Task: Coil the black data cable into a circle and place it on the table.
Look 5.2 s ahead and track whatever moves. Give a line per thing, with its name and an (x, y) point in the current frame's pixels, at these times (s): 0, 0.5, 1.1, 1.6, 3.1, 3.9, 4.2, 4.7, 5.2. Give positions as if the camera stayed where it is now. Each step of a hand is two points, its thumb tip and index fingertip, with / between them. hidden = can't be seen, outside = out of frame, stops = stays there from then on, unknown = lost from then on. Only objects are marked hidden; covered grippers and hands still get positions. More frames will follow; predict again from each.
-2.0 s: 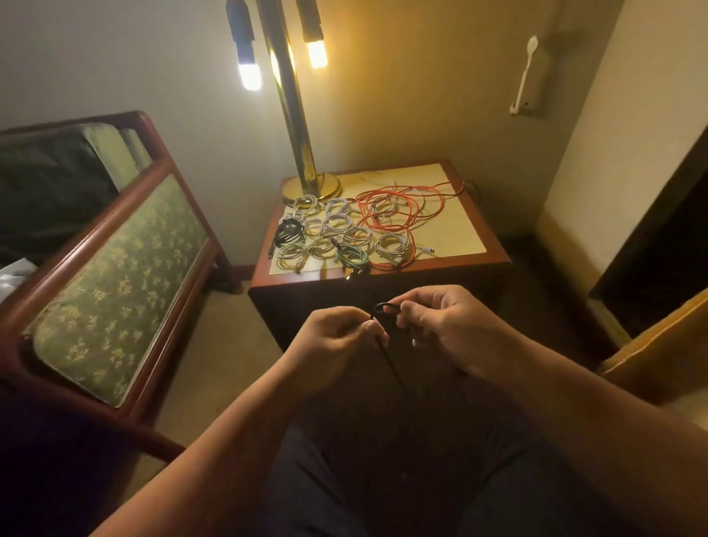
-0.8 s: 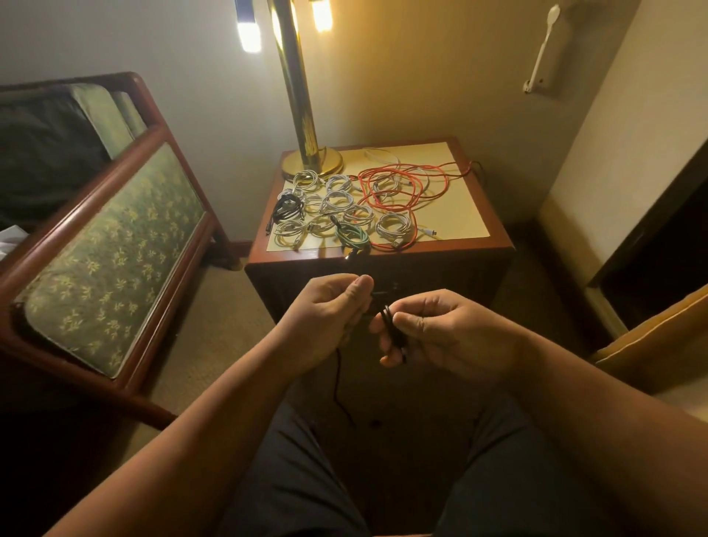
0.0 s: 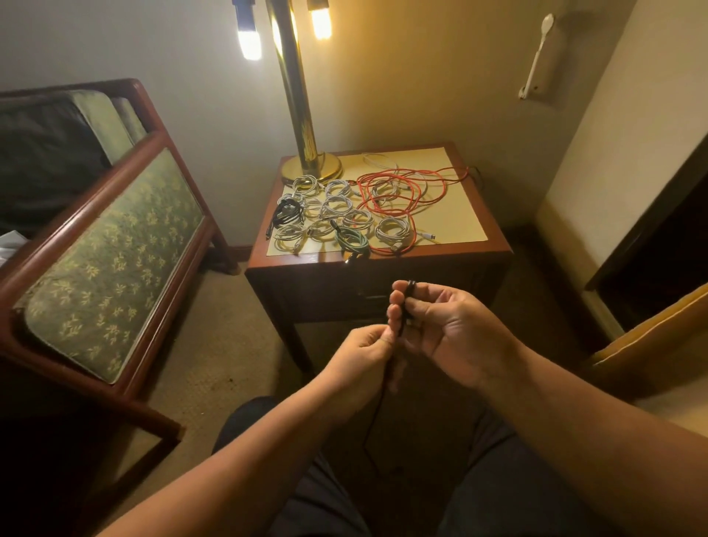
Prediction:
black data cable: (404, 311) (409, 332) (402, 315) (398, 307) (401, 314) (397, 301) (400, 309) (399, 301) (407, 287)
left hand: (398, 324)/(411, 351) (405, 310)/(406, 340) (383, 304)/(391, 305) (382, 291)/(392, 286) (371, 316)/(375, 298) (375, 303)/(373, 298) (391, 314)/(376, 293) (394, 333)/(383, 282) (374, 299)/(359, 251)
right hand: (404, 303)/(389, 289) (405, 328)/(391, 335) (402, 313)/(387, 318) (413, 291)/(394, 290) (423, 315)/(415, 313) (411, 308)/(401, 307) (412, 318)/(408, 316) (414, 305)/(409, 302) (435, 283)/(420, 296)

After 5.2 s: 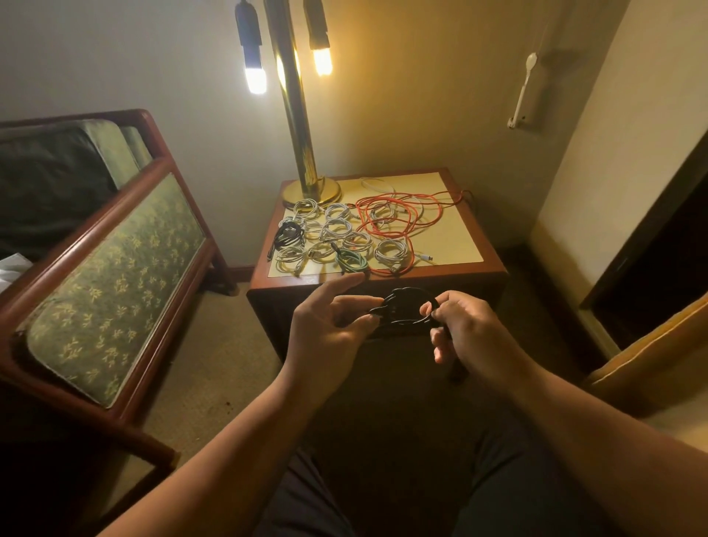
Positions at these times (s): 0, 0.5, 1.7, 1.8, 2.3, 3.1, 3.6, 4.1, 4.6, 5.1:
black data cable: (407, 308) (406, 305) (400, 315) (399, 319) (393, 317) (398, 314) (390, 328) (395, 307) (397, 311) (395, 328)
left hand: (376, 320)/(361, 274) (372, 314)/(379, 295) (371, 326)/(371, 320) (374, 331)/(373, 325) (394, 324)/(396, 315) (383, 336)/(380, 315) (378, 331)/(374, 321) (394, 323)/(403, 312) (391, 330)/(395, 319) (393, 318)/(391, 320)
right hand: (434, 304)/(420, 316) (411, 302)/(413, 313) (409, 326)/(405, 327) (408, 332)/(401, 331) (411, 321)/(399, 327) (416, 320)/(404, 320) (400, 342)/(394, 342) (415, 312)/(392, 314) (398, 319)/(393, 297) (400, 329)/(404, 291)

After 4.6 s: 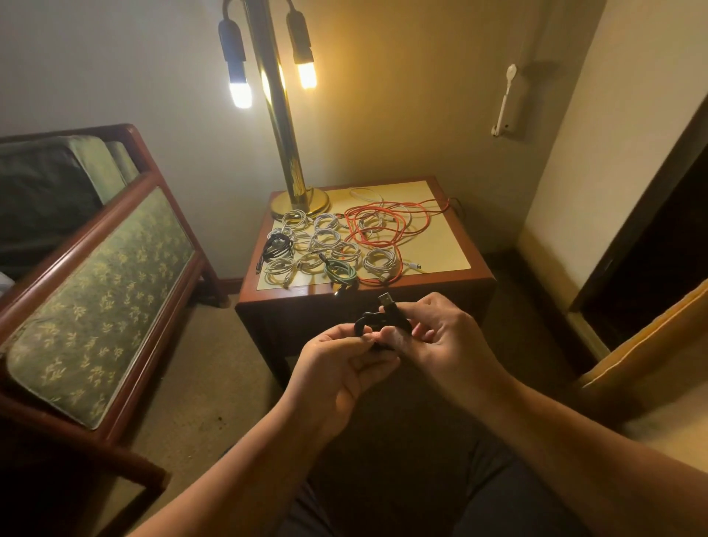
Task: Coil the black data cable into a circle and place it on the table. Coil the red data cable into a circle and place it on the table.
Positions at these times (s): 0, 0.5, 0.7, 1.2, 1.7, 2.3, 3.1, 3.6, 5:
black data cable: (383, 323) (381, 341) (378, 338) (376, 344) (380, 340) (375, 350) (383, 362) (392, 364) (411, 297)
left hand: (376, 343)/(380, 332) (378, 332)/(376, 333) (368, 326)/(374, 331) (368, 335)/(367, 338) (367, 335)/(373, 338) (361, 340)/(368, 335) (378, 354)/(371, 325) (374, 356)/(375, 341) (403, 293)/(396, 288)
right hand: (383, 331)/(379, 310) (387, 341)/(389, 303) (392, 332)/(402, 325) (391, 339)/(398, 343) (407, 331)/(405, 330) (382, 337)/(376, 361) (390, 348)/(381, 348) (394, 330)/(368, 338) (447, 269)/(451, 258)

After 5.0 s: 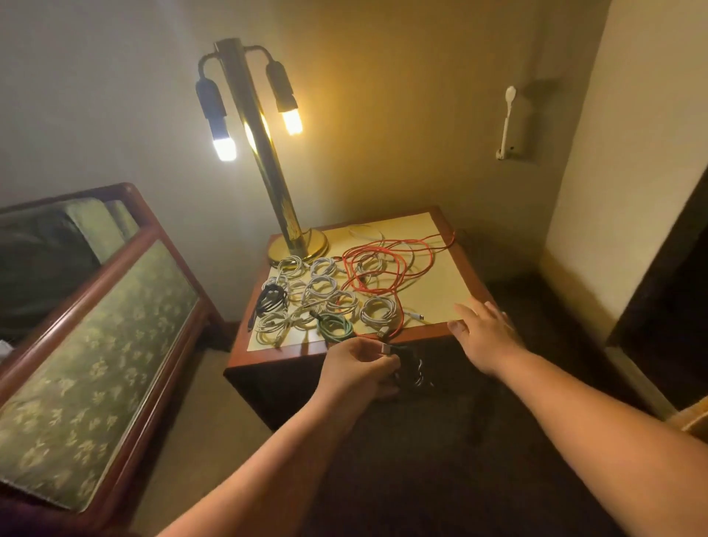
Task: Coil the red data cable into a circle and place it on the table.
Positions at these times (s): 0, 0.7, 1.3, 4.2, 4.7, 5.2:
black data cable: (406, 367) (420, 296) stops
red data cable: (382, 268) (382, 268) (384, 269) hidden (329, 177) (348, 261)
left hand: (397, 361)/(390, 355) (417, 279)/(414, 280) (365, 254)/(365, 259) unknown
right hand: (453, 320)/(457, 304) (437, 295)/(441, 278) (437, 303)/(443, 278) unknown

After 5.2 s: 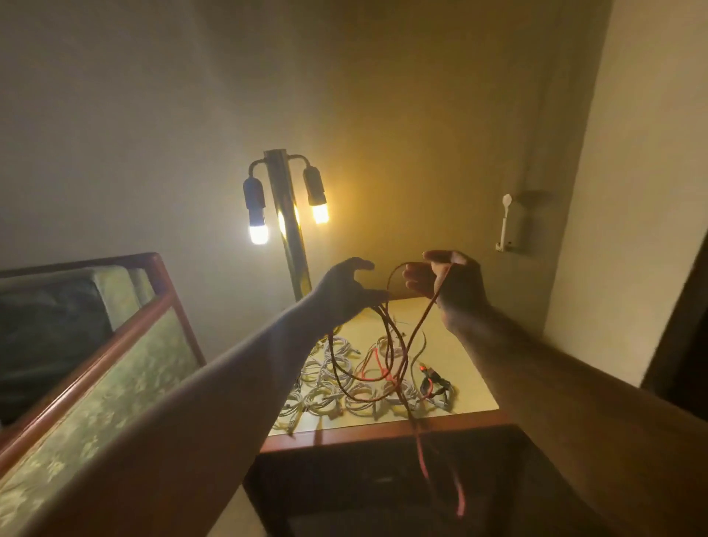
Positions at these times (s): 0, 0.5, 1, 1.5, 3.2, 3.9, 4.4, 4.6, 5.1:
red data cable: (374, 349) (407, 313) (383, 357) (354, 410) outside outside outside outside outside
left hand: (388, 294)/(374, 268) (372, 248)/(380, 245) unknown
right hand: (436, 262)/(426, 255) (426, 250)/(435, 244) unknown

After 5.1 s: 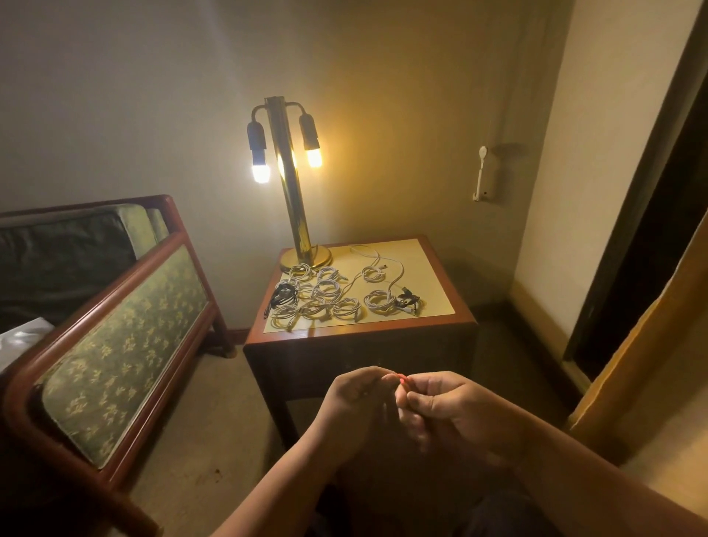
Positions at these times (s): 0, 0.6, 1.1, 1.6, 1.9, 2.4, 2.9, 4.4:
red data cable: (406, 387) (460, 353) (435, 355) (468, 344) (451, 373) (425, 360) (442, 363) (414, 366)
left hand: (394, 378)/(407, 382) (451, 404)/(458, 436) (409, 336)/(418, 345) (455, 391)/(463, 412) (450, 399)/(453, 421) (405, 350)/(417, 357) (444, 394)/(448, 419) (405, 433)/(420, 453)
right hand: (403, 398)/(395, 411) (450, 321)/(436, 324) (446, 318)/(413, 378) (485, 299)/(439, 333) (447, 335)/(425, 372) (446, 322)/(413, 377) (450, 329)/(417, 375) (437, 324)/(394, 363)

